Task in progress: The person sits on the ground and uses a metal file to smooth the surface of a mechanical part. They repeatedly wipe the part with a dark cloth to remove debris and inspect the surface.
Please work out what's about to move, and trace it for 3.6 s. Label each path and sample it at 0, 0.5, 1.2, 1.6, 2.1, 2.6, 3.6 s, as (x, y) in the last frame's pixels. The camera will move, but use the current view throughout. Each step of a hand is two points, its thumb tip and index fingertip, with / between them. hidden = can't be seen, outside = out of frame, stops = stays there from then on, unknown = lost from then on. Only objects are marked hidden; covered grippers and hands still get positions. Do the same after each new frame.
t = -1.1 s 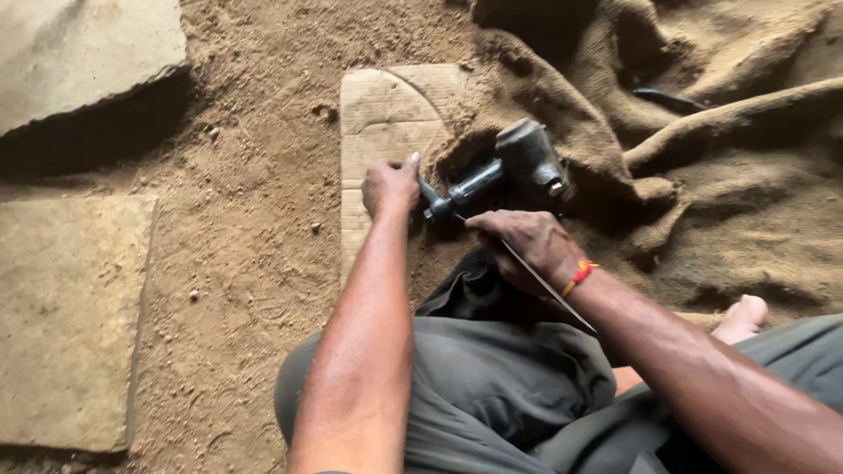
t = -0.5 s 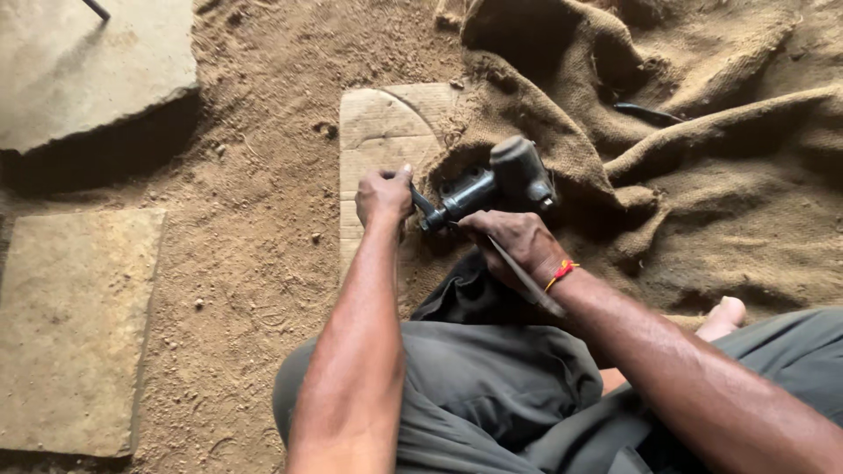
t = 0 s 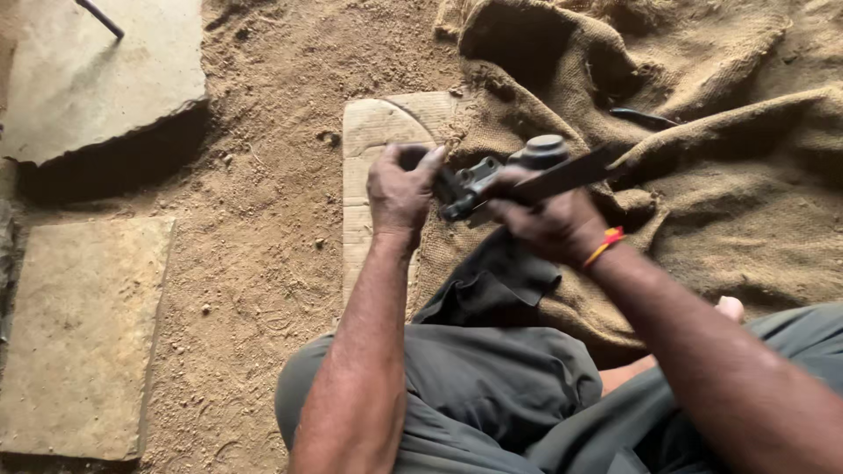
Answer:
long flat metal file: (564, 178) (689, 141) (622, 237) (606, 228) (611, 200) (581, 222) (611, 152)
left hand: (439, 154)/(425, 153) (446, 147)/(440, 145) (448, 153)/(447, 141) (449, 152)/(449, 141) (446, 157)/(443, 146) (443, 158)/(442, 148) (435, 168)/(429, 157)
right hand: (489, 206)/(482, 195) (590, 145)/(582, 129) (523, 197)/(517, 183) (514, 179)/(506, 166) (534, 160)/(527, 143) (512, 189)/(504, 171) (512, 166)/(506, 158)

